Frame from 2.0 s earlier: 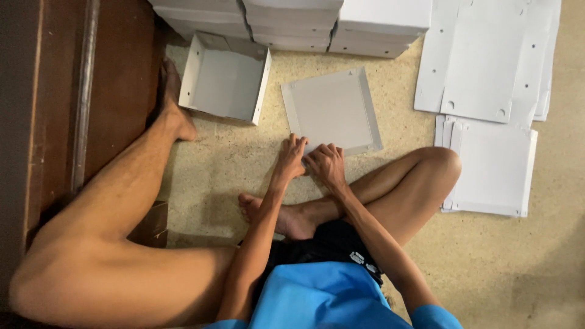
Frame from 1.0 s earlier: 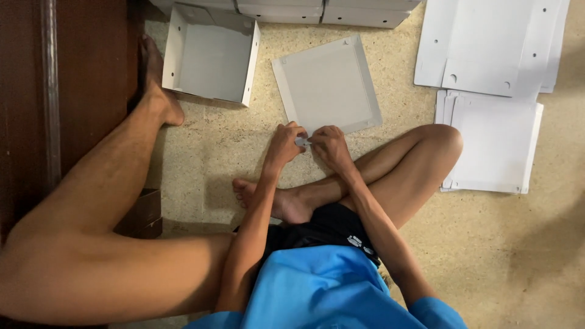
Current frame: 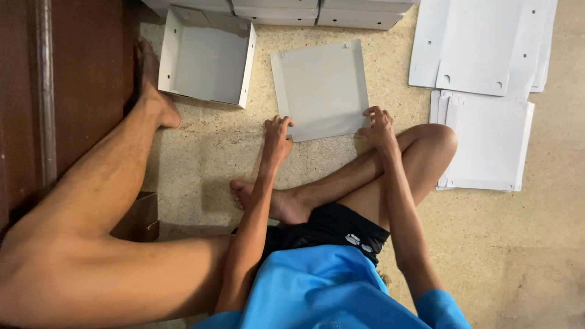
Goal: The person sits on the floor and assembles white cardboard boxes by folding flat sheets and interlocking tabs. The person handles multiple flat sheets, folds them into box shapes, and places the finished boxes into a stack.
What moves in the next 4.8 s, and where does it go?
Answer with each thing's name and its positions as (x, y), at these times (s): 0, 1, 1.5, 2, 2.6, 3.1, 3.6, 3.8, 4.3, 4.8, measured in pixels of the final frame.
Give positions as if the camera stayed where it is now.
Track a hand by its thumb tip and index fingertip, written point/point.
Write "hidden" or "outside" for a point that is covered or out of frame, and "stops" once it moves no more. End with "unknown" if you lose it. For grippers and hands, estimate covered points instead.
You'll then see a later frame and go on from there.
shallow cardboard box lid sheet: (320, 90) (316, 91) (318, 91) (317, 90) (316, 97) (314, 99) (309, 108) (311, 106) (311, 99) (304, 101)
left hand: (289, 139)/(291, 128) (292, 137)/(285, 125) (283, 139)/(286, 126) (282, 131)/(272, 109) (297, 139)/(283, 116) (295, 149)/(290, 135) (310, 160)/(309, 153) (317, 157)/(317, 155) (331, 150)/(336, 142) (333, 149)/(336, 145)
right hand: (361, 134)/(366, 114) (364, 133)/(358, 123) (357, 126)/(357, 121) (353, 126)/(354, 119) (349, 131)/(359, 110) (352, 129)/(361, 109) (369, 112)/(369, 102) (371, 111)/(371, 98) (353, 125)/(355, 115) (344, 138)/(349, 116)

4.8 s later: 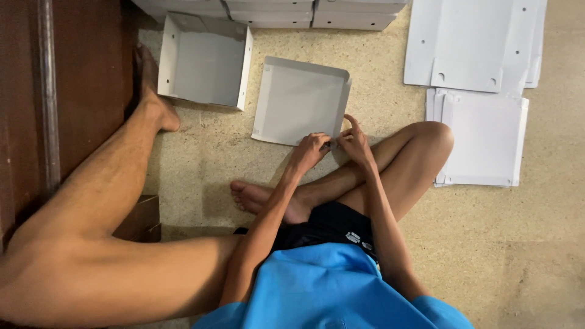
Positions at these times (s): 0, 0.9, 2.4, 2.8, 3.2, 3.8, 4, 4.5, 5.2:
left hand: (330, 148)/(333, 145) (325, 136)/(330, 133) (325, 141)/(329, 142) (324, 145)/(328, 143) (324, 144)/(329, 142) (324, 141)/(327, 138) (325, 141)/(327, 139) (322, 139)/(326, 140) (326, 139)/(330, 136)
right hand: (341, 137)/(346, 116) (335, 141)/(340, 120) (328, 143)/(334, 129) (327, 145)/(332, 132) (324, 146)/(332, 131) (330, 142)/(335, 132) stops

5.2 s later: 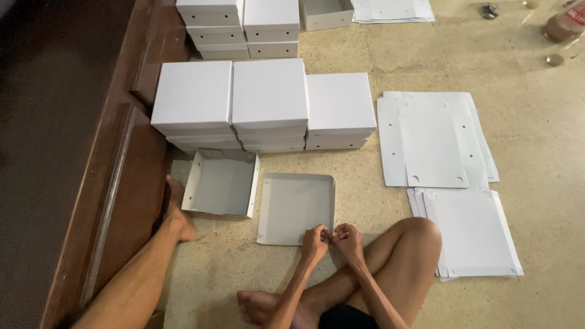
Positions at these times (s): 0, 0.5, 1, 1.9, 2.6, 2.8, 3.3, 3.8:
left hand: (327, 238)/(330, 235) (325, 235)/(327, 231) (325, 235)/(323, 224) (328, 187)/(327, 184) (329, 190)/(327, 187) (328, 190)/(328, 186) (326, 193)/(328, 188) (325, 198)/(328, 190)
right hand: (333, 237)/(336, 232) (330, 234)/(333, 230) (332, 228)/(335, 225) (333, 199)/(332, 190) (330, 193)/(328, 187) (330, 192)/(327, 187) (330, 191)/(328, 191) (330, 200)/(329, 193)

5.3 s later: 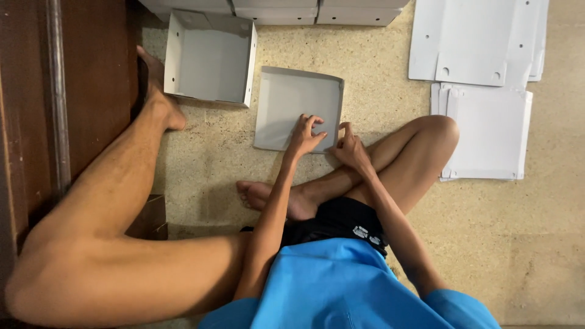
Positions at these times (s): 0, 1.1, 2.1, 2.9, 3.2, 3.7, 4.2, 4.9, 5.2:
shallow cardboard box lid sheet: (299, 111) (325, 106) (325, 95) stops
left hand: (325, 133)/(321, 122) (284, 118)/(285, 104) (287, 122)/(283, 112) (290, 127)/(288, 117) (286, 133)/(279, 118) (288, 138)/(281, 120) (291, 132)/(282, 121) (288, 133)/(280, 118) (292, 135)/(283, 118)
right hand: (332, 148)/(339, 128) (361, 122)/(366, 101) (364, 119)/(370, 102) (360, 122)/(357, 104) (362, 126)/(369, 105) (359, 130)/(366, 106) (352, 130)/(365, 106) stops

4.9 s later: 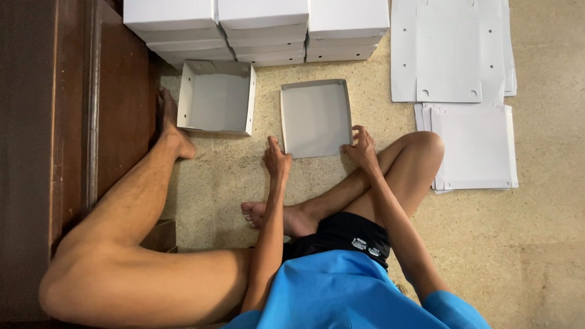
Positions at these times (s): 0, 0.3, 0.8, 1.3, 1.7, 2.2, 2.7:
shallow cardboard box lid sheet: (315, 119) (317, 120) (316, 121) (311, 127) (312, 133) (305, 142) (305, 142)
left hand: (285, 155)/(277, 142) (290, 157)/(280, 142) (292, 151)/(286, 144) (307, 174)/(310, 166) (321, 179)/(325, 173) (337, 176)/(339, 174) (338, 175)/(341, 172)
right hand: (344, 147)/(354, 127) (341, 149)/(354, 127) (349, 147)/(355, 123) (354, 140)/(362, 119) (350, 138)/(356, 122) (345, 149)/(345, 135) (346, 148)/(346, 137)

